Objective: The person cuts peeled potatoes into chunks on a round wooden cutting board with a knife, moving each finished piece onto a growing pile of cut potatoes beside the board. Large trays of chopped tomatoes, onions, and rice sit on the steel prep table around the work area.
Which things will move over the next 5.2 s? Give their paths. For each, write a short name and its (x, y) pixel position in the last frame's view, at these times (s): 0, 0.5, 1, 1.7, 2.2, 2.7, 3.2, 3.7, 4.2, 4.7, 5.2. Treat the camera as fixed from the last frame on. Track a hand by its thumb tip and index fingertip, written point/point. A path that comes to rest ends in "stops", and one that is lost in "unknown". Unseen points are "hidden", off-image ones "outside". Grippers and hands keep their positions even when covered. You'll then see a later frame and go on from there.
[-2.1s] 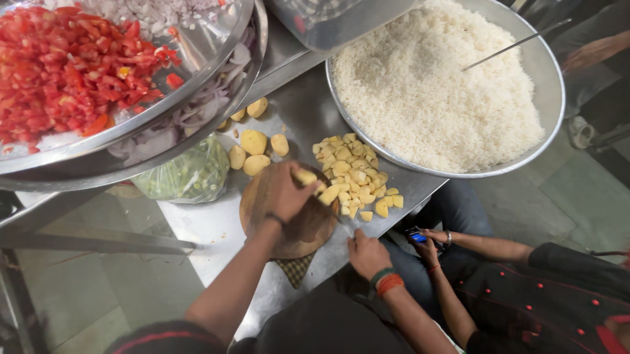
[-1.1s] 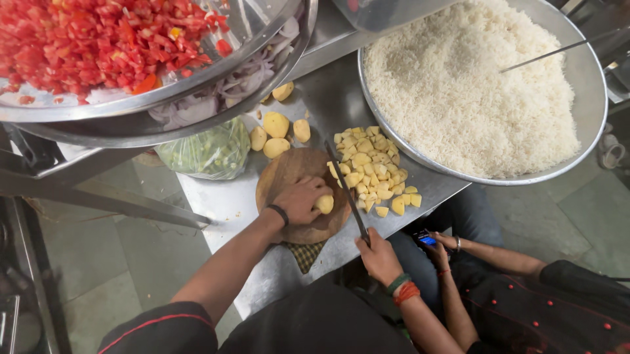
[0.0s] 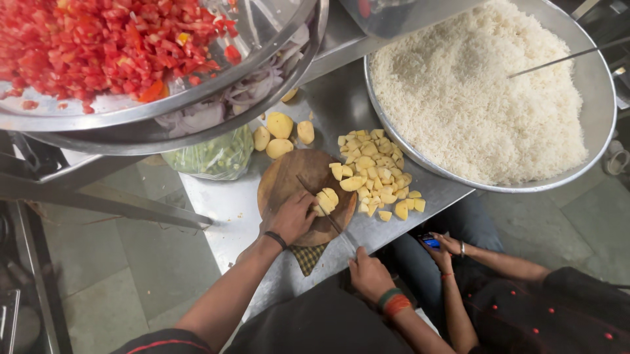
kitchen knife: (332, 220) (332, 230) (364, 214) (326, 202) (338, 214) (331, 199) (344, 189) (336, 217) (329, 209) (331, 237) (359, 212)
peeled oblong potato: (305, 132) (308, 132) (314, 155) (320, 203) (330, 192) (324, 209) (327, 211) (326, 206) (325, 204) (329, 204) hidden
peeled potato half: hidden hidden hidden hidden (341, 189) (345, 182) (345, 182) (345, 182) (345, 182) (345, 182) (332, 181)
left hand: (315, 212)/(314, 204) (311, 142)/(313, 122) (316, 168)/(307, 143) (318, 211)/(318, 197) (325, 209)/(328, 189) (321, 221)/(319, 203) (319, 217)/(333, 203) (326, 219)/(320, 200) (317, 216)/(317, 206) (331, 188)/(325, 178) (340, 194)/(329, 171)
right hand: (350, 259)/(359, 258) (349, 262)/(358, 261) (368, 238)/(377, 239) (345, 249)/(354, 247) (350, 251)/(354, 258) (350, 246)/(359, 246) (354, 239)/(362, 247) (352, 251)/(362, 249) (349, 255)/(357, 254) (339, 258)/(348, 257) (363, 235)/(371, 236)

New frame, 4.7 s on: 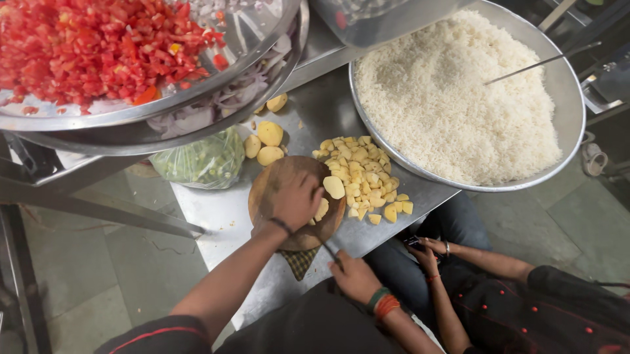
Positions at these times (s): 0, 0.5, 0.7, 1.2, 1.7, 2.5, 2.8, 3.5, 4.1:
kitchen knife: (323, 243) (351, 217) (337, 197) (321, 216) (331, 219) (324, 243) (328, 218) (317, 205) (332, 204)
peeled potato half: (334, 187) (322, 187) (312, 213) (315, 212) (318, 208) (317, 210) (327, 200) hidden hidden
peeled oval potato: (270, 155) (270, 155) (270, 155) (270, 155) (270, 155) (270, 155) (274, 149) (311, 211) (315, 213)
left hand: (321, 194)/(316, 185) (331, 199)/(319, 177) (314, 230)/(307, 213) (303, 220)/(311, 209) (318, 221)/(312, 203) (271, 160)/(267, 151) (286, 156)/(274, 142) (313, 218)/(310, 206) (311, 216)/(313, 204)
right hand: (331, 263)/(340, 263) (354, 240)/(362, 241) (349, 240)/(357, 240) (340, 253)/(347, 259) (346, 256)/(355, 255) (339, 267)/(347, 266) (353, 253)/(359, 253) (334, 248)/(343, 248) (345, 247)/(349, 251)

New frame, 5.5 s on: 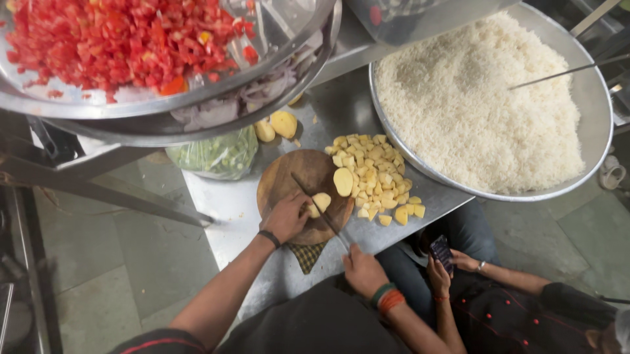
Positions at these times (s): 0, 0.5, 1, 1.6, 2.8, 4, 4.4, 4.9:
kitchen knife: (324, 215) (311, 224) (338, 195) (337, 195) (319, 235) (314, 193) (329, 229) (325, 215)
peeled potato half: (343, 181) (349, 179) (316, 206) (321, 212) (320, 209) hidden hidden hidden
large round peeled potato: (283, 124) (283, 124) (283, 124) (283, 124) (289, 128) (313, 204) (315, 200) (320, 208)
left hand: (309, 212)/(309, 203) (351, 194)/(351, 165) (316, 223)/(308, 201) (311, 214)/(326, 201) (290, 130)/(285, 114) (310, 207)/(311, 194) (309, 211)/(311, 196) (311, 215)/(312, 203)
right hand: (344, 256)/(352, 254) (338, 258)/(346, 255) (348, 236)/(357, 237) (348, 245)/(355, 253) (339, 265)/(348, 265) (331, 239)/(339, 234) (342, 260)/(349, 260) (341, 257)/(350, 257)

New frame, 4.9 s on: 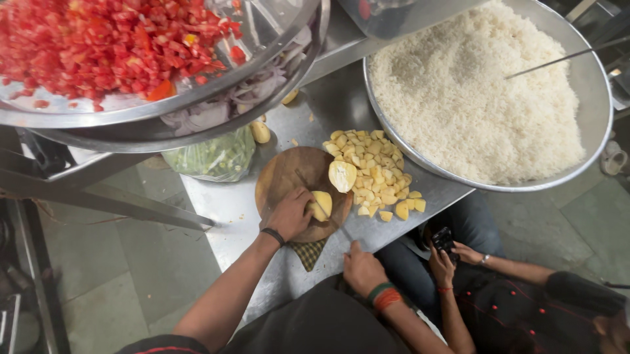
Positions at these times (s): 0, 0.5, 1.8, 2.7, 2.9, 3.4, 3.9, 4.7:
kitchen knife: (326, 212) (346, 199) (316, 250) (323, 213) (322, 209) (332, 209) (322, 222) (339, 197)
large peeled potato half: (342, 176) (342, 176) (342, 175) (314, 207) (315, 206) (315, 208) (301, 214) (298, 216)
left hand: (311, 213)/(312, 201) (317, 217)/(327, 194) (337, 182)/(333, 155) (309, 226)/(305, 208) (305, 223)/(308, 207) (312, 227)/(312, 207) (303, 226)/(293, 210) (309, 194)/(313, 174)
right hand: (343, 254)/(352, 254) (352, 243)/(362, 248) (329, 267)/(339, 264) (343, 252)/(353, 251) (341, 251)/(351, 250) (345, 253)/(355, 255) (344, 263)/(352, 261) (350, 245)/(354, 255)

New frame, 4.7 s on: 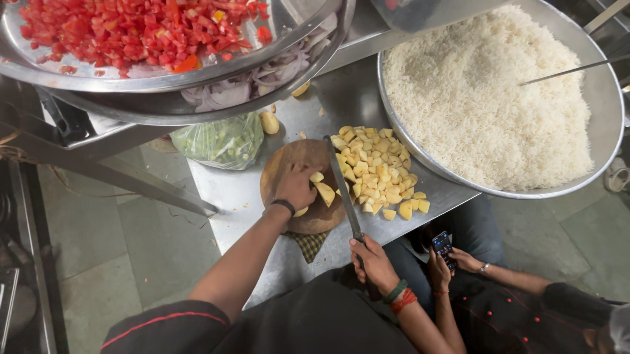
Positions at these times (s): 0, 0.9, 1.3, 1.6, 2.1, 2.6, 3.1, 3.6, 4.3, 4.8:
kitchen knife: (344, 193) (300, 167) (286, 134) (293, 137) (344, 166) (355, 200) (342, 195) (329, 205) (326, 199) (329, 205)
large peeled potato half: (301, 209) hidden hidden hidden (304, 197) (327, 193) (329, 197) (326, 196) (326, 196) (335, 190)
small potato scrap: (316, 177) outside outside hidden hidden hidden hidden hidden hidden hidden
peeled long potato: (270, 122) (270, 122) (270, 122) (270, 122) (270, 122) (270, 122) (270, 122) (270, 122) (270, 122) (287, 138)
left hand: (313, 188)/(319, 169) outside outside outside (298, 211)/(290, 192) (321, 201)/(339, 185) (330, 210)/(323, 183) (319, 209)/(317, 192) (305, 198)/(306, 195) (288, 127)/(291, 120)
right hand: (352, 242)/(355, 251) (324, 192)/(331, 192) (302, 165)/(309, 164) (307, 165)/(314, 163) (356, 212)/(362, 216) (362, 245)/(368, 249) (355, 236)/(363, 237) (350, 243)/(359, 241) (345, 246)/(354, 246) (353, 243)/(362, 243)

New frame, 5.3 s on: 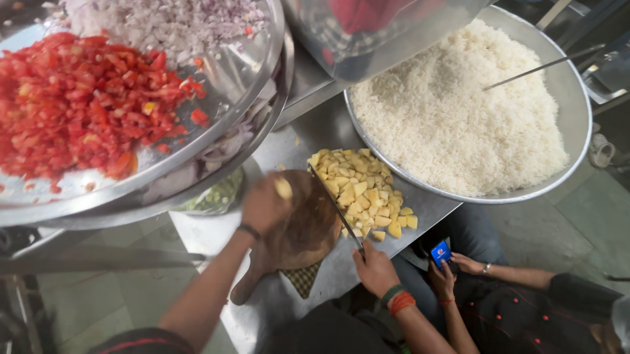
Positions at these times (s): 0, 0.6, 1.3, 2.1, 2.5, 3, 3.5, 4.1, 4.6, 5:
kitchen knife: (338, 209) (318, 242) (338, 218) (323, 221) (334, 219) (330, 223) (326, 219) (316, 232) (308, 242) (334, 220)
peeled long potato: (282, 188) (298, 229) (299, 230) (312, 230) (318, 230) (315, 234) (312, 223) (309, 226) hidden hidden
peeled potato half: hidden hidden (328, 196) (328, 196) (328, 196) (328, 196) (328, 196) (328, 196) (333, 193) (306, 228)
left hand: (285, 198)/(277, 178) (301, 241)/(301, 228) (305, 243)/(305, 222) (301, 236)/(309, 221) (313, 240)/(321, 222) (311, 252)/(310, 244) (317, 236)/(309, 216) (302, 236)/(301, 227) (342, 207)/(333, 178) (316, 239)/(303, 217)
right hand: (354, 252)/(361, 249) (339, 278)/(347, 271) (356, 259)/(363, 258) (347, 263)/(354, 269) (349, 261)/(358, 267) (345, 268)/(355, 269) (344, 262)/(353, 261) (342, 272)/(351, 267) (338, 277)/(346, 273) (349, 254)/(358, 254)

